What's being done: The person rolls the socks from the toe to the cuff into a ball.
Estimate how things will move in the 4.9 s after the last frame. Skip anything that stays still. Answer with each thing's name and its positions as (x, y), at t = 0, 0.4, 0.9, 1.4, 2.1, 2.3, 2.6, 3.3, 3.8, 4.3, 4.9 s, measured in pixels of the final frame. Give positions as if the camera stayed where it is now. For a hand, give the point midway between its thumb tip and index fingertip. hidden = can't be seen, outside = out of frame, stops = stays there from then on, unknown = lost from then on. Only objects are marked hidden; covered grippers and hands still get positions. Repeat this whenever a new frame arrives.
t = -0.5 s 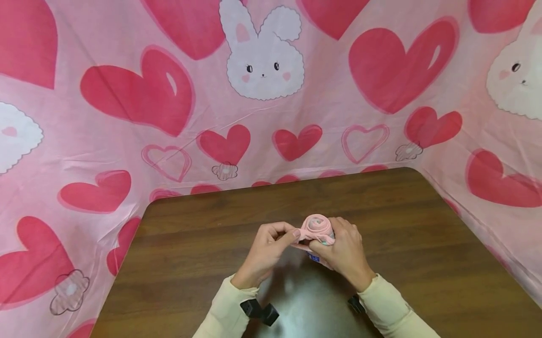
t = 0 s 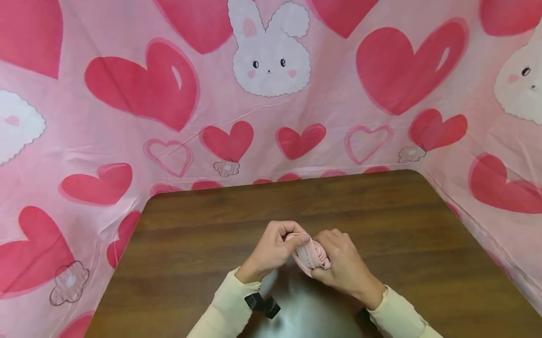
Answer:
pink socks with blue print: (310, 253) (315, 269) (302, 266) (300, 264) (316, 250) (318, 248) (320, 246) (321, 257) (331, 223) (327, 221) (326, 218)
left hand: (311, 242) (314, 248) (300, 234) (297, 225) (302, 256) (302, 252) (307, 253) (316, 228) (331, 238) unknown
right hand: (313, 260) (316, 273) (303, 259) (300, 262) (318, 255) (321, 253) (325, 250) (335, 249) (341, 211) (341, 221) (342, 223)

